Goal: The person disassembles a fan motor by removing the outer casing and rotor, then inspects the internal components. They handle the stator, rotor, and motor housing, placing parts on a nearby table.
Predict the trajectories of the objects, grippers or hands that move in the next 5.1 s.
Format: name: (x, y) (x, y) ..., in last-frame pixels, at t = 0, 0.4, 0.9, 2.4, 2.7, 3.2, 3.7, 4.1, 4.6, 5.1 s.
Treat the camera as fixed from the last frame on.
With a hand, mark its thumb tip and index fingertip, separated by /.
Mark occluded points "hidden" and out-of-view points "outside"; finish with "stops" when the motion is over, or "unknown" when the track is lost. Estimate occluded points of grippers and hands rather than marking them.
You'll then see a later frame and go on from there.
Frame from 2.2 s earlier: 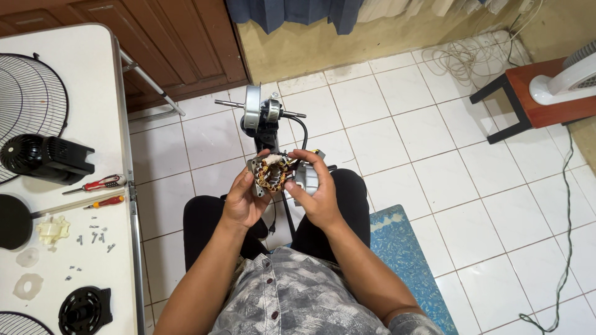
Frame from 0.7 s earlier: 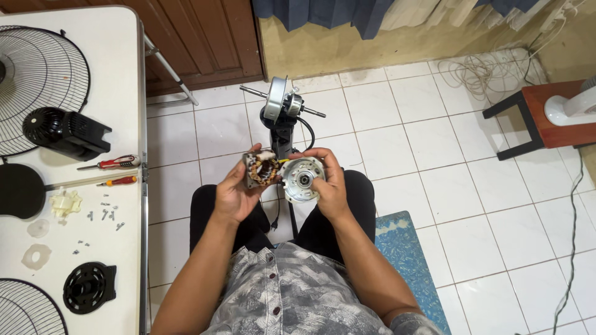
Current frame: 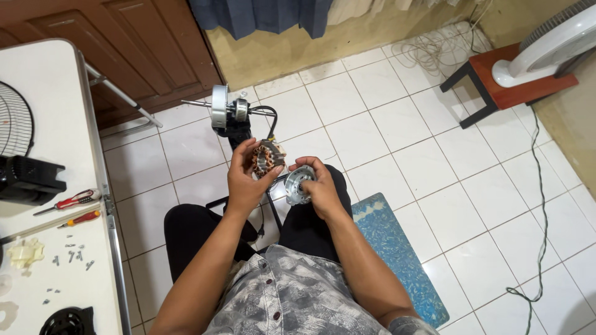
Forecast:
copper-wound motor stator: (267, 158) (269, 153) (270, 157) (269, 140) (262, 141) (244, 131) stops
round silver motor end cover: (300, 185) (292, 182) (288, 179) (299, 158) (289, 156) (280, 158) (282, 154) (266, 154) (202, 174) (90, 269)
metal rotor with shaft: (239, 110) (239, 110) (239, 110) (239, 110) (239, 110) (235, 112) (214, 95) (216, 86) (209, 83) (209, 83)
black fan stand with silver motor housing: (237, 135) (237, 135) (237, 135) (237, 135) (237, 135) (233, 136) (214, 118) (216, 113) (205, 118) (205, 118)
left hand: (279, 168)/(255, 140) (289, 163)/(262, 134) (283, 164)/(268, 142) (270, 124)/(270, 120) (272, 139)/(264, 131) (259, 137)/(240, 132) (234, 122)/(225, 119) (235, 117)/(215, 105) (182, 182)/(178, 168) (76, 289)/(60, 285)
right hand: (303, 187)/(297, 162) (286, 173)/(283, 162) (282, 161)/(283, 153) (297, 147)/(297, 135) (285, 145)/(284, 131) (275, 150)/(275, 134) (275, 145)/(274, 130) (262, 145)/(263, 133) (201, 159)/(197, 152) (88, 263)/(84, 249)

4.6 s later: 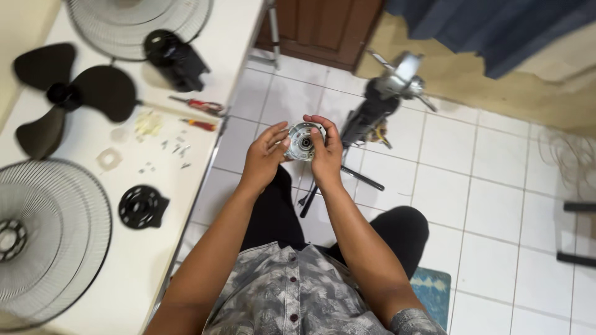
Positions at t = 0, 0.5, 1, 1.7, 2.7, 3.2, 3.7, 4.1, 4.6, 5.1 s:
round silver motor end cover: (304, 141) (166, 175) (122, 195) stops
metal rotor with shaft: (413, 88) (413, 88) (413, 88) (413, 88) (413, 88) (413, 88) (346, 66) (342, 73) (337, 72) (336, 76)
black fan stand with silver motor housing: (377, 104) (377, 104) (377, 104) (377, 104) (377, 104) (377, 104) (377, 104) (377, 104) (377, 104) (318, 98)
round black slotted plastic cover: (142, 207) (142, 207) (86, 235) (57, 238) (127, 240) stops
left hand: (287, 141)/(287, 126) (154, 186)/(144, 175) (105, 225)/(74, 222) (103, 199)/(79, 192) (308, 107)/(306, 91) (322, 58)/(315, 23) (326, 52)/(329, 42) (322, 60)/(329, 37) (316, 62)/(316, 51) (316, 54)/(315, 63)
right hand: (314, 129)/(312, 120) (175, 170)/(175, 155) (133, 190)/(133, 183) (125, 179)/(130, 160) (352, 118)/(356, 103) (383, 99)/(392, 83) (372, 96)/(382, 73) (370, 91)/(369, 81) (366, 85)/(362, 77) (356, 88)/(356, 82)

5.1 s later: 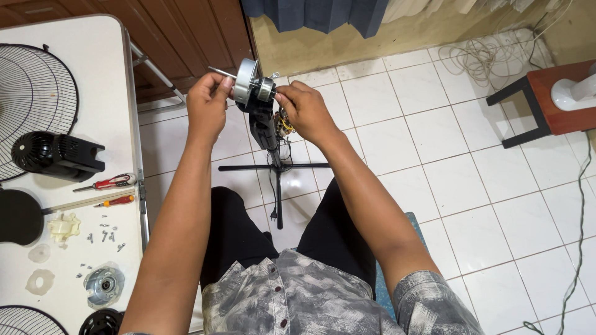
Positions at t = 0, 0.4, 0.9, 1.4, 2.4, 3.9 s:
metal rotor with shaft: (265, 89) (261, 92) (261, 90) (261, 94) (265, 88) (305, 118)
left hand: (230, 80)/(233, 88) (224, 81)/(227, 89) (226, 77)/(225, 78) (225, 84)/(224, 85) (218, 91)/(223, 98) (235, 108)/(239, 109)
right hand: (277, 97)/(275, 91) (272, 96)/(271, 94) (272, 96)/(271, 97) (272, 99)/(270, 98) (276, 95)/(274, 94) (317, 123)/(309, 130)

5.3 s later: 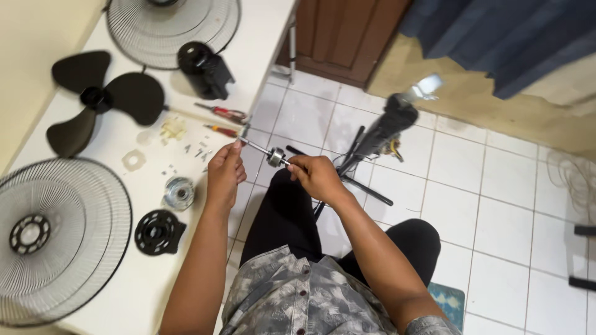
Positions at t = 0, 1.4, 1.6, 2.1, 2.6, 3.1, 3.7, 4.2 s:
metal rotor with shaft: (276, 157) (235, 141) (233, 141) (239, 137) stops
black fan stand with silver motor housing: (395, 116) (395, 116) (395, 116) (395, 116) (395, 116) (395, 116) (424, 152) (415, 167)
left hand: (238, 145)/(245, 148) (231, 161)/(229, 156) (235, 156)/(234, 152) (234, 164)/(232, 152) (222, 153)/(220, 145) (361, 146)/(356, 128) (441, 122)/(442, 115) (426, 131)/(427, 131)
right hand: (290, 167)/(288, 161) (245, 149)/(247, 139) (248, 148)/(249, 137) (260, 150)/(260, 138) (291, 146)/(291, 134) (412, 155)/(448, 147) (396, 154)/(415, 151) (389, 174)/(405, 153)

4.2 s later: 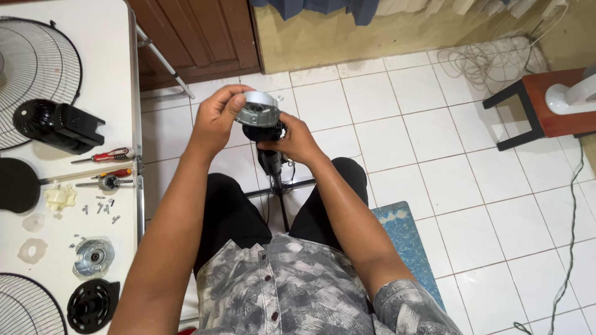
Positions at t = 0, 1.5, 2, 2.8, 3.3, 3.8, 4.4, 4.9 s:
copper-wound motor stator: (280, 126) (280, 126) (279, 134) (277, 147) hidden hidden (285, 141) (281, 147)
black fan stand with silver motor housing: (264, 133) (255, 136) (254, 146) (252, 140) (251, 112) (256, 120) stops
left hand: (243, 98)/(252, 96) (232, 94)/(248, 98) (233, 145)/(243, 130) (269, 144)/(259, 129) (263, 121)/(253, 96) (273, 111)/(237, 61) (241, 112)/(248, 92) (248, 109)/(241, 90)
right hand: (258, 149)/(263, 123) (253, 135)/(261, 112) (264, 138)/(266, 115) (262, 154)/(271, 136) (253, 129)/(271, 121) (260, 132)/(272, 109) (291, 96)/(290, 91) (272, 125)/(273, 123)

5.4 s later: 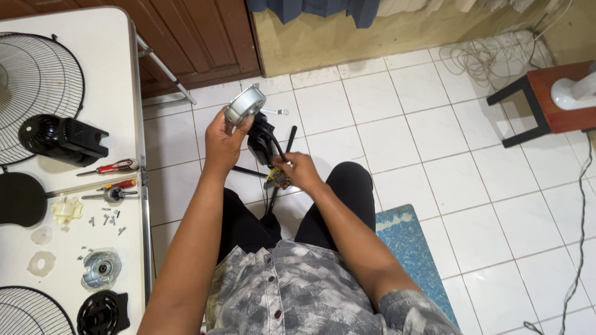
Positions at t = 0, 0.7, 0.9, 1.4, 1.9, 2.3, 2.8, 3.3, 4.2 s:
black fan stand with silver motor housing: (258, 129) (260, 133) (259, 133) (258, 132) (257, 130) (258, 132) (259, 131) (269, 121) (266, 116)
left hand: (251, 120)/(248, 108) (255, 124)/(250, 109) (256, 125)/(249, 107) (257, 138)/(250, 125) (248, 121)/(240, 109) (245, 122)/(239, 107) (250, 124)/(242, 108) (247, 123)/(229, 99) (229, 124)/(221, 108)
right hand: (275, 164)/(274, 161) (276, 158)/(275, 157) (278, 160)/(277, 155) (257, 154)/(266, 125) (253, 146)/(261, 129) (254, 146)/(264, 127) (251, 142)/(262, 129) (260, 128)/(273, 119) (268, 128)/(259, 108)

